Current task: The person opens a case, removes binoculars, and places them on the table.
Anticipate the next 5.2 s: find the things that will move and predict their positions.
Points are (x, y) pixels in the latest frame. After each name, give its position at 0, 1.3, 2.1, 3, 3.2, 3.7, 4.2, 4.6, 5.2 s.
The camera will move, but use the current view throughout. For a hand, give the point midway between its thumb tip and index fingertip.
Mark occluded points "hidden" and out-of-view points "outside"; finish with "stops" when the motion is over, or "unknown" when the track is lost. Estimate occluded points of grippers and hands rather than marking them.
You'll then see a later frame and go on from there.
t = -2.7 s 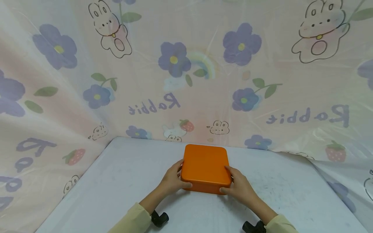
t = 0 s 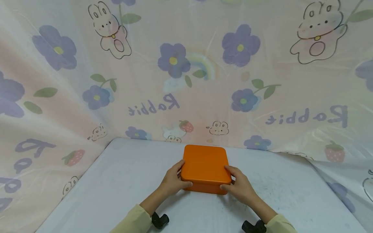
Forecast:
orange square case lid: (206, 164) (205, 163) (205, 163) (205, 161) (205, 159) (202, 155) (199, 152) (193, 151) (184, 150)
right hand: (225, 176) (224, 174) (223, 174) (224, 171) (224, 170) (221, 165) (217, 161) (212, 160) (203, 158)

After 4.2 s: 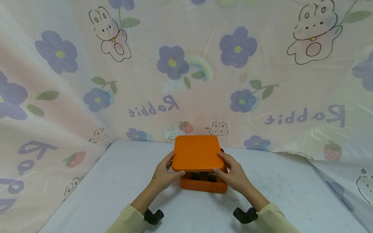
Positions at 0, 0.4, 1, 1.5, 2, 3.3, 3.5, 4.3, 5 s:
orange square case lid: (198, 153) (193, 151) (183, 150) (175, 150) (167, 150) (148, 160) (146, 162) (144, 168) (143, 172)
left hand: (181, 162) (176, 161) (166, 161) (158, 162) (150, 163) (130, 172) (127, 173) (126, 175) (126, 179)
right hand: (217, 162) (212, 161) (202, 159) (194, 157) (186, 157) (167, 166) (165, 168) (161, 176) (160, 181)

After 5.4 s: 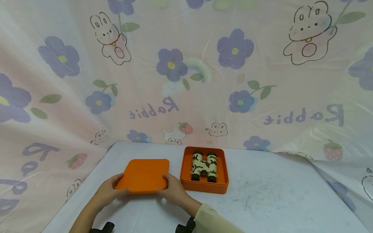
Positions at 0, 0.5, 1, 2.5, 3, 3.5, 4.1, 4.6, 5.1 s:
left hand: (128, 183) (129, 185) (128, 188) (129, 185) (139, 172) (153, 165) (166, 165) (174, 166) (180, 166)
right hand: (160, 185) (161, 186) (161, 189) (161, 188) (162, 188) (183, 181) (201, 174) (206, 167) (206, 167)

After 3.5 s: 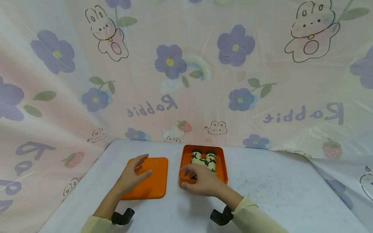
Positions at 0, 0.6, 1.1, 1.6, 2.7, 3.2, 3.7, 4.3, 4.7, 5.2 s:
left hand: (152, 164) (165, 164) (173, 164) (179, 164) (187, 167) stops
right hand: (182, 180) (201, 173) (205, 166) (205, 165) (204, 166) (204, 166) (204, 166) (203, 167) (202, 166) (202, 164)

